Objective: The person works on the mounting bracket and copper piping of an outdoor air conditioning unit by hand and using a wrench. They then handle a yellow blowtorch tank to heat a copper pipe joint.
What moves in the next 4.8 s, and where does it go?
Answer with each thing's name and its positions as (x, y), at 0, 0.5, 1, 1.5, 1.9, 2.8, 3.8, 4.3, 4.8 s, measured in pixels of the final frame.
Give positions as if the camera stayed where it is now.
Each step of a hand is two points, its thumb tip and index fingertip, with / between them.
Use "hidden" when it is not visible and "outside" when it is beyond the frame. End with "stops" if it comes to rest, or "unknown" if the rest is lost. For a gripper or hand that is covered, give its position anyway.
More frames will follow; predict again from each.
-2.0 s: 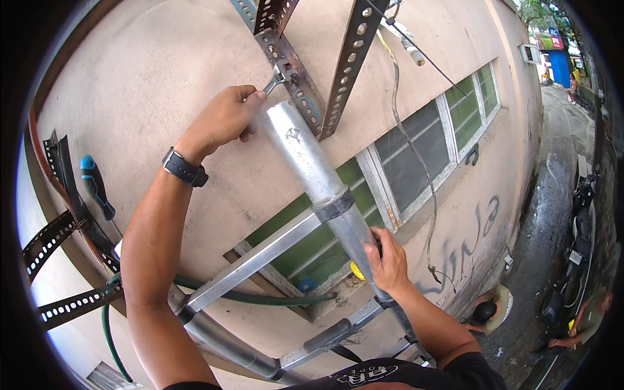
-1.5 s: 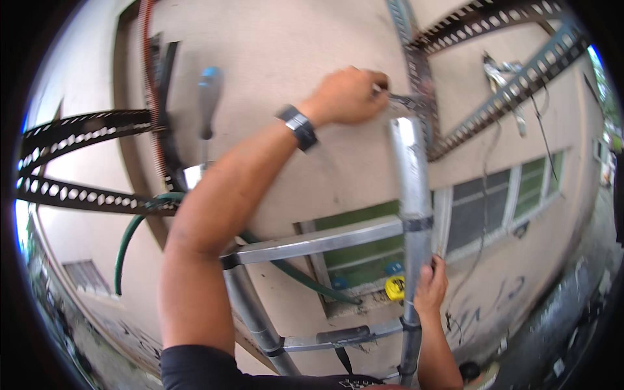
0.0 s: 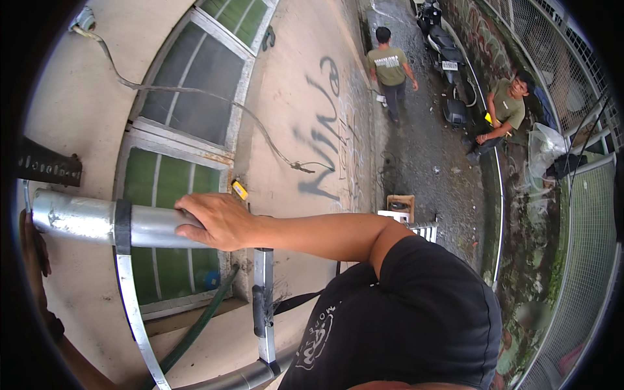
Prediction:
silver adjustable wrench: (59, 204) (120, 248) (195, 280) (241, 275) (247, 276) (251, 269) (247, 274) stops
right hand: (183, 232)/(185, 209) (190, 222)/(193, 200) (193, 214)/(194, 191) (208, 172)/(204, 116) (274, 158)/(277, 124) (266, 196)/(268, 151) (320, 80)/(331, 49) (323, 98)/(331, 72) (240, 151)/(192, 181)

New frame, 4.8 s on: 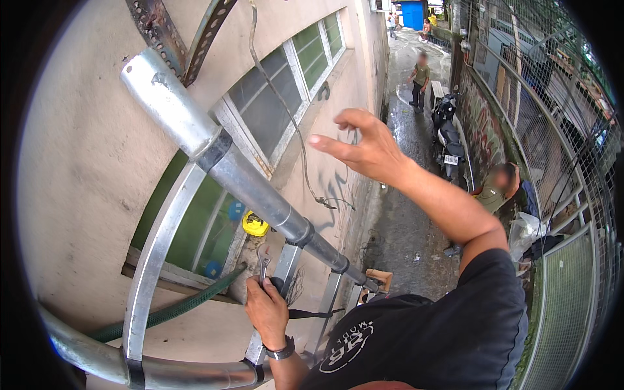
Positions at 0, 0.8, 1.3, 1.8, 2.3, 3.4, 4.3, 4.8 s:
silver adjustable wrench: (263, 268) (263, 267) (266, 263) (245, 262) hidden (141, 37) (136, 18) (130, 34)
left hand: (266, 281)/(261, 279) (267, 283)/(261, 282) (270, 279)/(265, 279) (247, 281)/(249, 276) (108, 12)/(99, 29) (135, 36)/(124, 58) (127, 12)/(115, 20) (116, 41)/(110, 53)
right hand: (331, 147)/(313, 141) (299, 177)/(299, 134) (250, 180)/(251, 165) (265, 215)/(277, 174) (265, 218)/(278, 175) (262, 227)/(273, 181) stops

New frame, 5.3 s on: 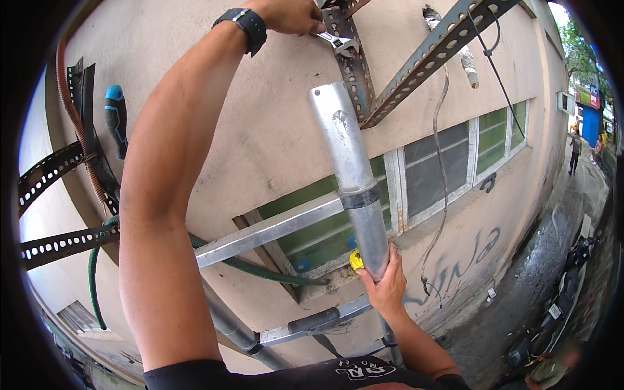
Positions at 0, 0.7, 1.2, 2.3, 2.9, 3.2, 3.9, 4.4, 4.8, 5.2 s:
silver adjustable wrench: (333, 40) (332, 61) (334, 46) (364, 110) (401, 192) (399, 200) (400, 206) (397, 208) (398, 208) (389, 217)
left hand: (320, 28)/(310, 26) (326, 65)/(315, 78) (318, 38)/(309, 39) (348, 127)/(340, 127) (374, 88)/(370, 77) (353, 49)/(348, 40) (355, 48)/(351, 22) (355, 56)/(358, 20) (358, 52)/(364, 25) (387, 52)/(377, 39)
right hand: (358, 270)/(393, 243) (359, 271)/(393, 243) (359, 271)/(394, 244) (367, 264)/(401, 234) (379, 198)/(378, 188) (370, 209)/(373, 197) (369, 212)/(375, 202) (364, 213)/(371, 205) (363, 213)/(371, 206) (356, 218)/(365, 210)

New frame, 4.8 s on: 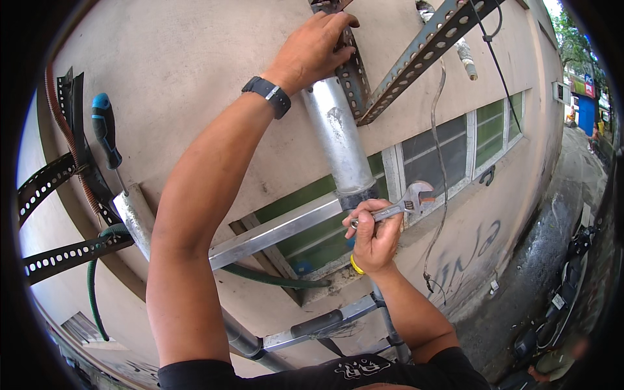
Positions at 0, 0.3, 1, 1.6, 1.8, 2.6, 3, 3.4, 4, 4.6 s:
silver adjustable wrench: (397, 208) (388, 217) (390, 218) (327, 152) (305, 160) (420, 253) (414, 227) hidden hidden hidden
left hand: (348, 47)/(353, 19) (378, 45)/(367, 32) unknown
right hand: (361, 215)/(368, 207) (354, 220)/(362, 211) (347, 224)/(351, 209) (327, 186)/(328, 170) (313, 187)/(311, 167) (413, 254)/(415, 257) (408, 228)/(425, 226) (410, 267)/(407, 266) (382, 276)/(401, 262) (369, 280)/(392, 260)

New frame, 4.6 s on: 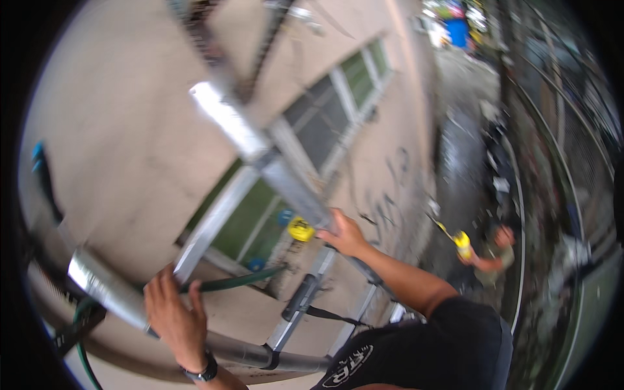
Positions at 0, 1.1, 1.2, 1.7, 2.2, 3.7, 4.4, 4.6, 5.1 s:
yellow blowtorch tank with nozzle: (463, 245) (424, 248) (427, 254) (366, 282) (348, 295) (303, 288) (284, 284) (289, 288) (296, 283)
small yellow lighter: (322, 207) (322, 207) (322, 207) (322, 207) (322, 207) (341, 163) (349, 142) (342, 147) (341, 150)
left hand: (197, 282)/(173, 264) (212, 284)/(193, 270) (269, 305)/(257, 292) (415, 272)/(404, 246) (376, 292)/(370, 276) (290, 307)/(295, 280) (304, 294)/(310, 273) (302, 298)/(304, 279) (306, 295)/(305, 277)
right hand: (321, 234)/(330, 209) (431, 252)/(435, 235) (433, 256)/(438, 236) (390, 281)/(401, 253) (340, 198)/(341, 194) (350, 150)/(336, 163) (340, 143)/(351, 142) (333, 149)/(345, 145) (331, 155)/(344, 149)

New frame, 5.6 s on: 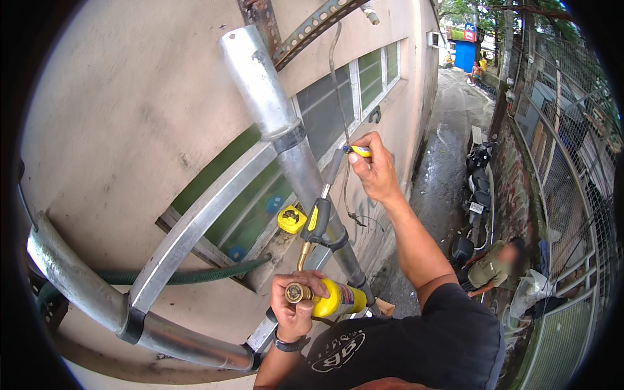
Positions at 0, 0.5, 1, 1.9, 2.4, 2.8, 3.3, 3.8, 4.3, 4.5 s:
yellow blowtorch tank with nozzle: (337, 298) (336, 298) (338, 291) (334, 285) (263, 183) (201, 13) (194, 16) (175, 23) (163, 32) (157, 36)
small yellow lighter: (360, 151) (362, 173) hidden hidden hidden (340, 159) stops
left hand: (309, 306)/(301, 283) (299, 308)/(302, 283) (300, 299)/(306, 276) (300, 280)/(291, 249) (71, 91)/(144, 56) unknown
right hand: (348, 155)/(358, 148) (361, 174)/(364, 172) (341, 161)/(341, 157) (335, 164)/(341, 160) (329, 266)/(321, 140) (252, 77)/outside (223, 84)/(257, 6) (197, 96)/(238, 13) (184, 106)/(224, 21) (176, 111)/(215, 24)

